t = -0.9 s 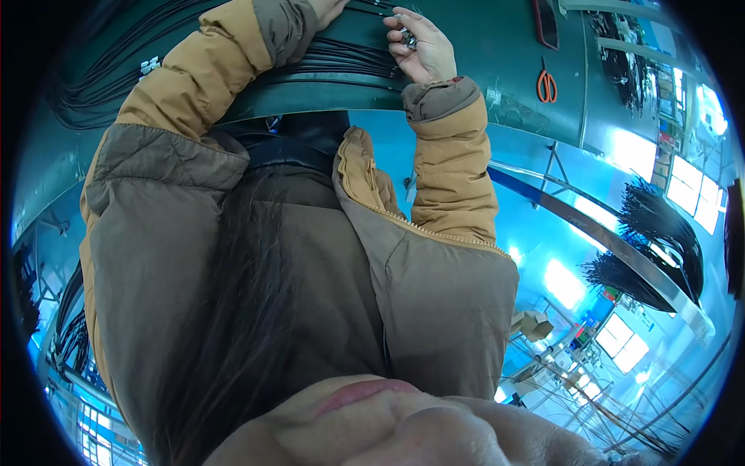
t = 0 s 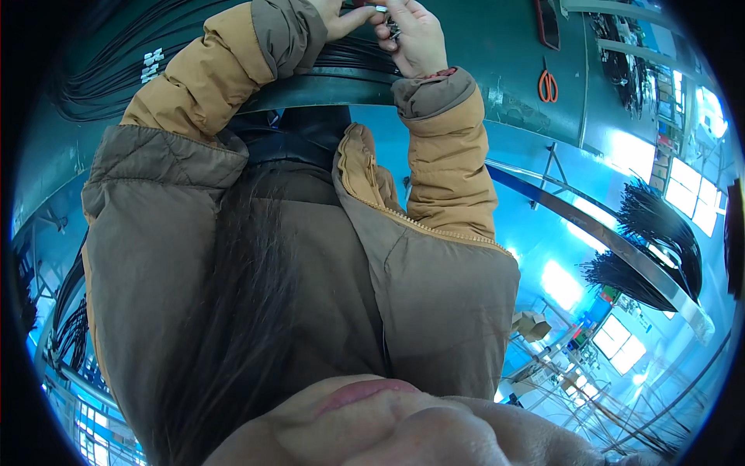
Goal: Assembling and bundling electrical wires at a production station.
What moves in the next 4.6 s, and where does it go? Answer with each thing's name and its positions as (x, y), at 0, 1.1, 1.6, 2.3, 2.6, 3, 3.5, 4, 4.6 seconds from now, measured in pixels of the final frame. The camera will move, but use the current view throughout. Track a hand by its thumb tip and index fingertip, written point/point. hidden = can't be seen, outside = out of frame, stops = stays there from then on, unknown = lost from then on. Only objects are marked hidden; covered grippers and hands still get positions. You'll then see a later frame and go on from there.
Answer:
black cable with metal tip: (359, 7) (374, 10) (373, 10) (363, 8) (361, 9) (326, 7) (285, 27) hidden hidden
black cable with metal tip: hidden hidden hidden hidden hidden outside outside outside (381, 4)
handful of small metal sleeves: (393, 30) (402, 30) (395, 30) (382, 35) (390, 37) (407, 40) (425, 45) (441, 50) (422, 44)
left hand: (368, 6)/(365, 2) (363, 10)/(359, 6) (360, 10)/(355, 6) (361, 8)/(359, 4) (366, 8)/(360, 4) (257, 10)/(252, 8) (159, 48)/(157, 47) (296, 5)/outside (361, 5)/outside
right hand: (387, 3)/(375, 9) (410, 2)/(403, 3) (409, 4)/(403, 2) (395, 2)/(389, 1) (388, 6)/(386, 8) (408, 13)/(407, 16) (415, 41)/(414, 48) (435, 21)/(425, 18) (416, 19)/(408, 12)

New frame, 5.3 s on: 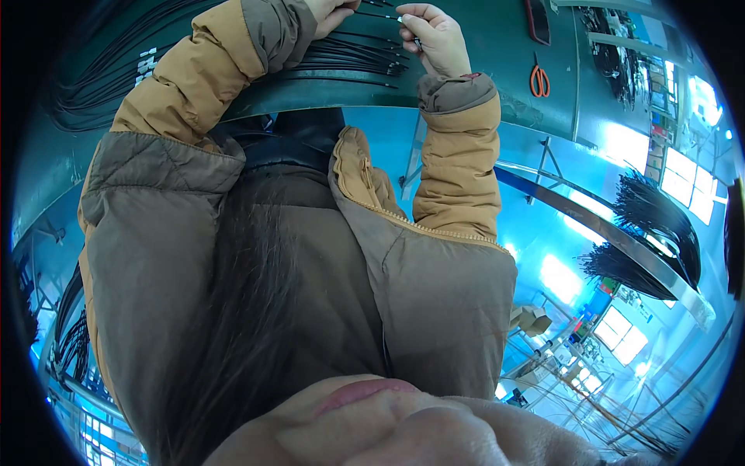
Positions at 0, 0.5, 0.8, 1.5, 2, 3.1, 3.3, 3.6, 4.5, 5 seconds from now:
black cable with metal tip: (368, 14) (366, 8) (349, 5) (369, 4) (357, 5) (280, 14) (271, 22) (273, 32) hidden hidden
handful of small metal sleeves: (417, 42) (415, 34) (391, 33) (405, 35) (394, 34) hidden hidden hidden (412, 42) (414, 43)
left hand: (347, 10)/(348, 5) (345, 4)/outside (361, 6)/outside outside (369, 5)/outside (188, 27)/(186, 24) (157, 46)/(155, 42) (156, 48)/(155, 45) (326, 22)/(327, 13) (346, 7)/(344, 2)
right hand: (400, 14)/(394, 13) (403, 3)/(397, 7) outside/(373, 5) (403, 3)/(395, 6) outside/(378, 6) (398, 22)/(399, 25) (403, 30)/(406, 31) (401, 53)/(406, 56) (405, 15)/(399, 12) (411, 14)/(406, 18)

